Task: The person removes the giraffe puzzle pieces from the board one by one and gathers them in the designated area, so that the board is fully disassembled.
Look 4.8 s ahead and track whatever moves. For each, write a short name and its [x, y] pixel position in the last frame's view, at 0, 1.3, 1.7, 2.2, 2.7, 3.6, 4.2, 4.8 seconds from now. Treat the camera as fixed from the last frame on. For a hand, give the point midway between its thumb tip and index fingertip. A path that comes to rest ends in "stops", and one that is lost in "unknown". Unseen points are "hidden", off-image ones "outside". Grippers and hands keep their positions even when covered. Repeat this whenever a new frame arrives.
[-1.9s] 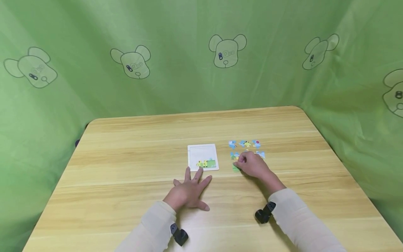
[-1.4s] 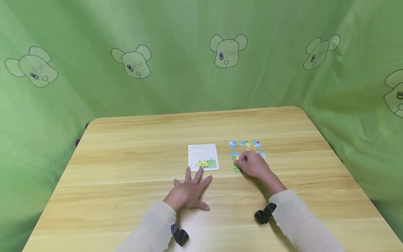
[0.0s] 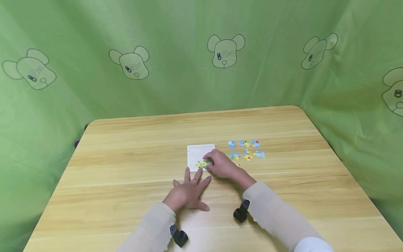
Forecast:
yellow and green giraffe legs puzzle piece: [201, 165] [202, 164] [202, 164] [203, 163] [202, 163] [207, 158] [221, 152] [239, 152]
right hand: [215, 162] [212, 164] [213, 164] [213, 163] [213, 163] [219, 157] [232, 150] [252, 150]

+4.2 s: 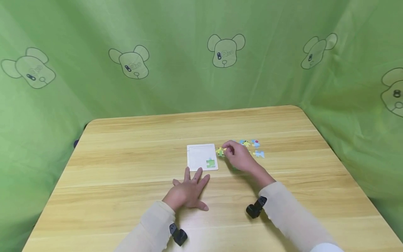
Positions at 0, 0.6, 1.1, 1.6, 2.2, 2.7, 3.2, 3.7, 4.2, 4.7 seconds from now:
yellow and green giraffe legs puzzle piece: [221, 152] [238, 152] [248, 161] [247, 168] stops
right hand: [232, 149] [251, 149] [259, 157] [259, 163] [257, 167] [257, 167] [254, 161] [243, 158] [228, 161] [221, 162]

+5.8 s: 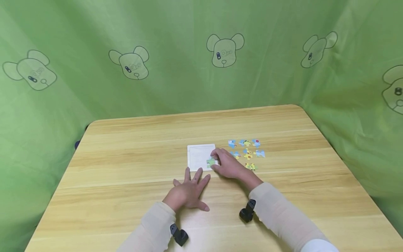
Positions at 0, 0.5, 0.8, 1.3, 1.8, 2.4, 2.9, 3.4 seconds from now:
green corner puzzle piece: [211, 162] [210, 161] [211, 161] [220, 159] [240, 156] [257, 162] [262, 166] hidden
right hand: [221, 161] [220, 160] [222, 160] [230, 157] [250, 153] [269, 156] [273, 160] unknown

